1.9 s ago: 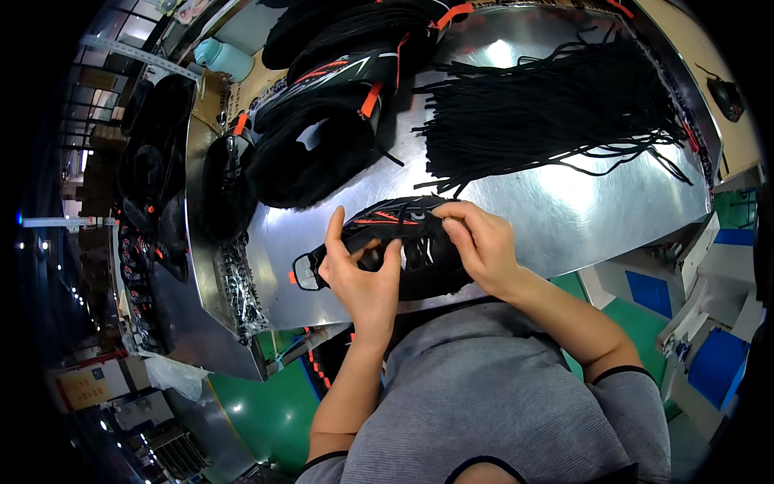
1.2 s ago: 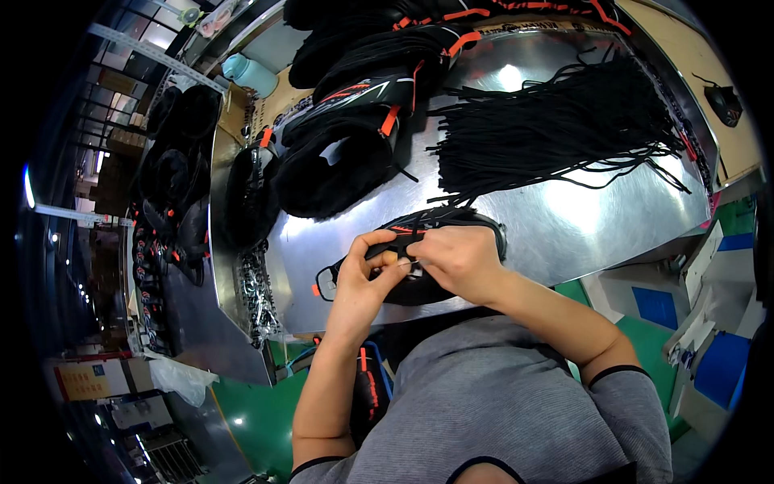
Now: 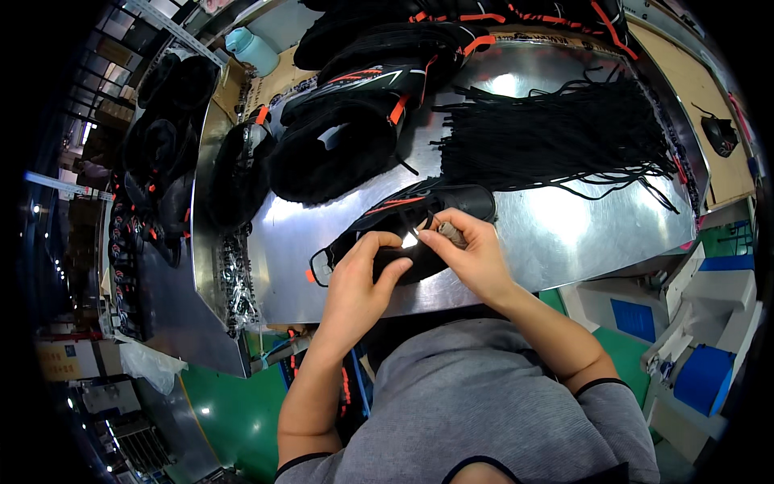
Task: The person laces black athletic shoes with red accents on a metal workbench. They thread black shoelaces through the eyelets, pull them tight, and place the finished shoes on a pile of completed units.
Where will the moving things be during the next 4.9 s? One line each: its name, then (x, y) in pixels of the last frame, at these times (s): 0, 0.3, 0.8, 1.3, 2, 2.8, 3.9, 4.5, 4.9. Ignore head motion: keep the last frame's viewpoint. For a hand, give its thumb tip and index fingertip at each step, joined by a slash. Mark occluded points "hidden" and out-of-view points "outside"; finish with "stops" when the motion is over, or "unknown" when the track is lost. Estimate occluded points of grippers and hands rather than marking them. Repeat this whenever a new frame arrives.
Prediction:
black shoe upper with red accents: (405, 230) (403, 225) (415, 225) (431, 235) (427, 247) (432, 271) (367, 294) (242, 156) (239, 154)
black shoelace: (420, 224) (424, 221) (432, 229) (437, 230) (416, 246) (437, 277) (423, 282) hidden hidden
small lacing hook tool: (445, 232) (443, 235) (433, 259) (455, 181) (439, 184) (497, 232) (452, 250) (467, 266) hidden
left hand: (405, 263)/(394, 247) (408, 257)/(393, 244) (407, 263)/(405, 253) (398, 267)/(404, 259) (373, 284)/(386, 271) (410, 306)/(412, 296) (352, 301)/(350, 267) (260, 160)/(263, 158) (271, 183)/(261, 175)
right hand: (422, 234)/(427, 233) (426, 241)/(429, 228) (427, 258)/(435, 255) (460, 192)/(455, 190) (437, 188)/(435, 178) (469, 237)/(486, 233) (438, 250)/(435, 263) (448, 269)/(457, 263) (494, 200)/(482, 184)

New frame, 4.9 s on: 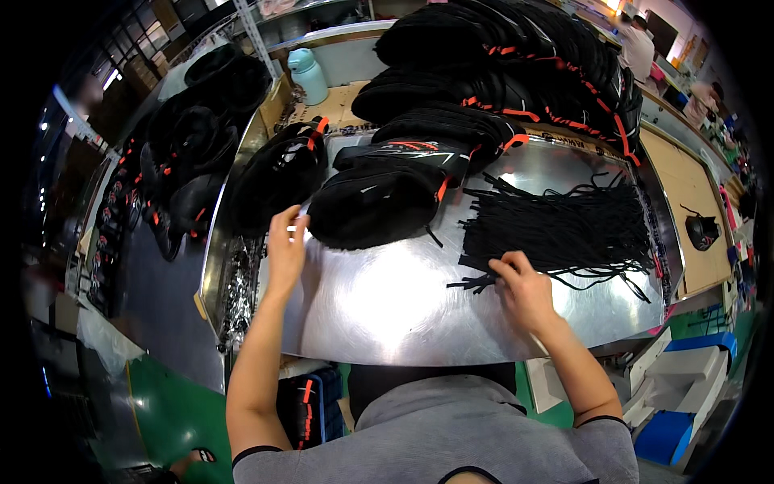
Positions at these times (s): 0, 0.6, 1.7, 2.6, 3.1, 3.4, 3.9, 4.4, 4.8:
black shoe upper with red accents: (376, 206) (346, 281) (385, 307) (381, 327) (390, 313) (377, 304) (310, 235) (409, 303) (425, 302)
black shoelace: hidden hidden (487, 305) (489, 309) (404, 325) (453, 334) (348, 324) (460, 302) (454, 303)
small lacing hook tool: hidden hidden (440, 321) (430, 329) (465, 274) (459, 267) (420, 382) (476, 312) (463, 280)
left hand: (297, 216)/(289, 205) (413, 320)/(409, 303) (385, 303)/(407, 304) (407, 330)/(404, 327) (371, 299)/(395, 307) (380, 339)/(380, 318) (255, 270)/(243, 247) (404, 331)/(405, 315) (430, 310)/(424, 299)
right hand: (498, 280)/(491, 265) (509, 229)/(511, 223) (419, 324)/(414, 328) (429, 332)/(434, 317) (443, 293)/(459, 268) (428, 277)/(444, 266) (423, 387)/(424, 381) (454, 314)/(451, 303) (445, 283)/(443, 267)

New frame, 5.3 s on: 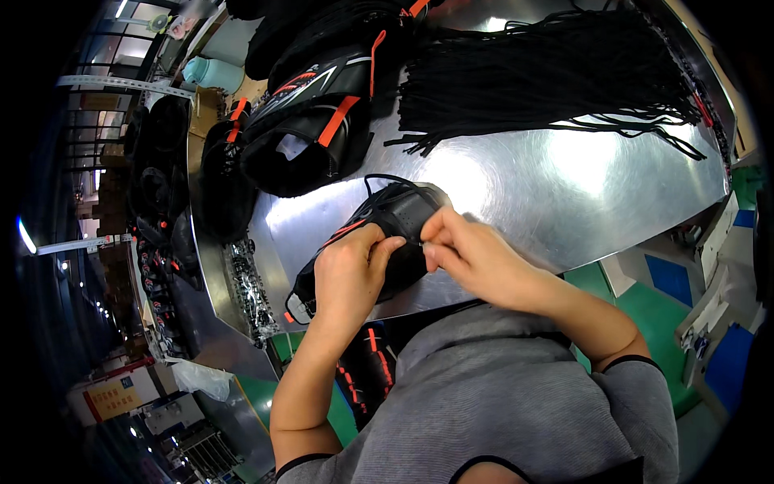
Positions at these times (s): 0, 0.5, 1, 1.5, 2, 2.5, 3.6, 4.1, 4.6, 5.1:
black shoe upper with red accents: (377, 248) (379, 247) (361, 261) (323, 248) (350, 238) (355, 258) (403, 239) (403, 244) (403, 247) (406, 252)
black shoelace: (393, 181) (392, 181) (441, 292) (421, 290) (405, 289) (394, 285) (415, 299) (438, 247) (441, 259) (445, 283)
small lacing hook tool: (426, 246) (420, 253) (482, 257) (510, 251) (442, 199) (439, 234) (509, 197) (462, 230) (453, 236) (447, 263)
left hand: (397, 239)/(375, 249) (397, 252)/(383, 249) (379, 308)/(384, 299) (347, 283)/(353, 272) (384, 261)/(384, 257) (378, 254)/(381, 250) (385, 412)/(386, 410) (387, 253)/(386, 225) (407, 246)/(421, 259) (417, 263)/(412, 259)
right hand: (426, 247)/(432, 236) (425, 256)/(430, 241) (473, 274)/(473, 258) (470, 263)/(477, 254) (407, 232)/(440, 203) (412, 251)/(442, 248) (483, 212)/(508, 198) (428, 243)/(422, 231) (429, 254)/(437, 206) (449, 278)/(458, 253)

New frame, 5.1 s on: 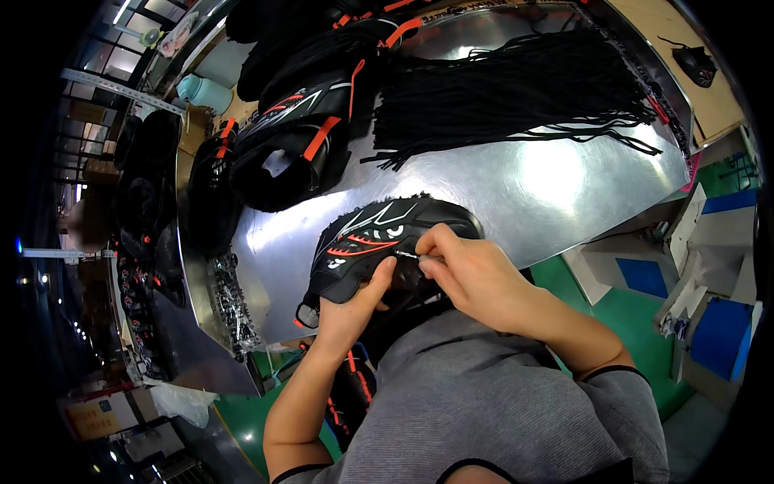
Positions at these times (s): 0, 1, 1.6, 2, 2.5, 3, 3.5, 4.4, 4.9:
black shoe upper with red accents: (381, 254) (374, 251) (376, 253) (380, 249) (375, 248) (380, 238) (372, 237) (385, 257) (374, 274)
black shoelace: (417, 276) (414, 265) (242, 278) (263, 276) (382, 248) (392, 240) (378, 244) (388, 233) (395, 274)
small lacing hook tool: (418, 258) (396, 201) (396, 191) (400, 187) (410, 176) (411, 272) (393, 259) (415, 163) (395, 238)
left hand: (391, 263)/(387, 261) (385, 248)/(381, 251) (96, 336)/(105, 343) (149, 353)/(151, 349) (389, 281)/(383, 279) (383, 273)/(365, 265) (390, 277)/(384, 271) (387, 299)/(381, 296) (374, 268)/(353, 258)
right hand: (421, 271)/(428, 249) (396, 209)/(397, 200) (397, 202)/(400, 190) (401, 199)/(408, 189) (416, 186)/(410, 175) (415, 277)/(419, 257) (384, 267)/(394, 248) (389, 176)/(373, 154) (379, 250)/(378, 243)

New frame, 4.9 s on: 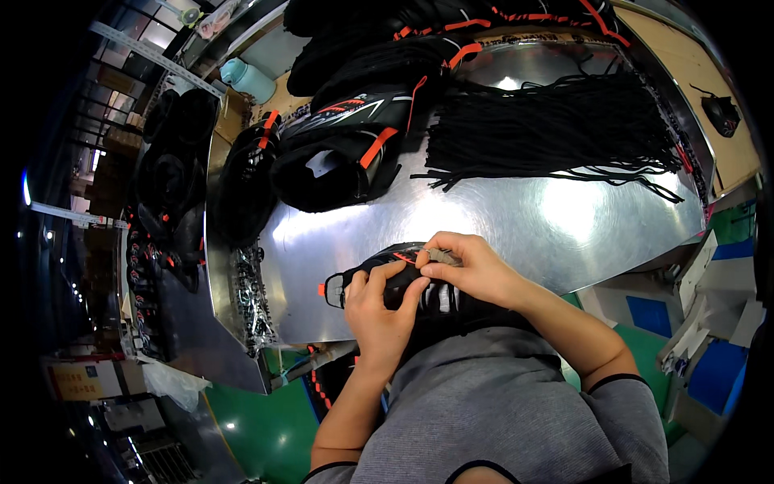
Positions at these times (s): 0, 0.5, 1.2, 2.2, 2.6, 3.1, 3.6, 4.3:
black shoe upper with red accents: (414, 288) (417, 286) (421, 285) (434, 276) (434, 276) (430, 273) (431, 273) (431, 250)
black shoelace: (437, 290) (441, 296) (442, 297) (448, 283) (445, 284) (446, 280) (447, 279) (436, 260)
small lacing hook tool: (441, 257) (449, 271) (447, 273) (465, 242) hidden hidden hidden (478, 283)
left hand: (414, 282)/(395, 270) (417, 286)/(400, 265) (400, 287)/(395, 264) (419, 271)/(402, 244) (407, 291)/(399, 256) (435, 282)/(401, 232) (422, 281)/(404, 237) (435, 286)/(431, 282)
right hand: (425, 265)/(423, 258) (446, 281)/(452, 262) (443, 279)/(453, 257) (465, 257)/(465, 240) (459, 245)/(461, 231) (453, 237)/(459, 229) (453, 239)/(458, 229) (469, 288)/(479, 280)

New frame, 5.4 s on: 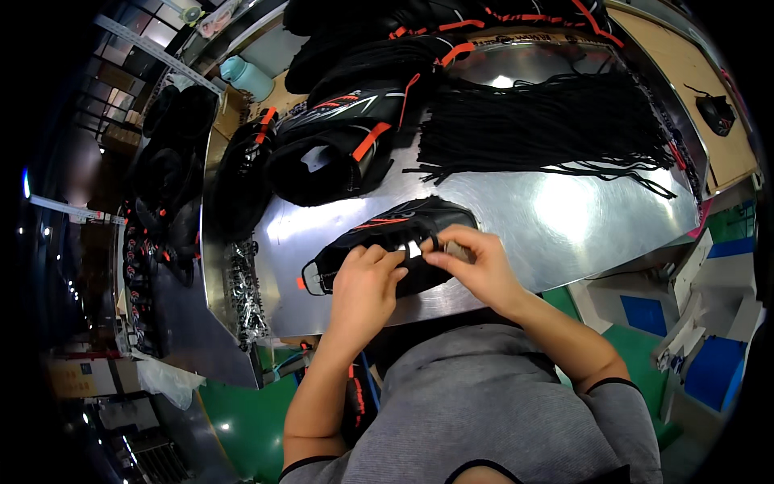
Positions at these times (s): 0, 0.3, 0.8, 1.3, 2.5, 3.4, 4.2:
black shoe upper with red accents: (393, 246) (392, 245) (394, 244) (396, 243) (403, 249) (404, 261) (390, 268)
black shoelace: (423, 244) (417, 240) (411, 248) (416, 249) (404, 260) (428, 246) (418, 273)
small lacing hook tool: (456, 250) (444, 239) (430, 261) (444, 270) (447, 277) (484, 149) (423, 241)
left hand: (399, 272)/(396, 258) (406, 274)/(400, 257) (413, 270)/(399, 259) (419, 267)/(402, 264) (402, 282)/(399, 276) (405, 297)/(407, 289) (401, 260)/(381, 245)
right hand: (430, 266)/(427, 256) (422, 240)/(420, 228) (426, 254)/(419, 240) (447, 274)/(450, 267) (451, 273)/(458, 256) (455, 152)/(449, 136) (407, 252)/(406, 247)

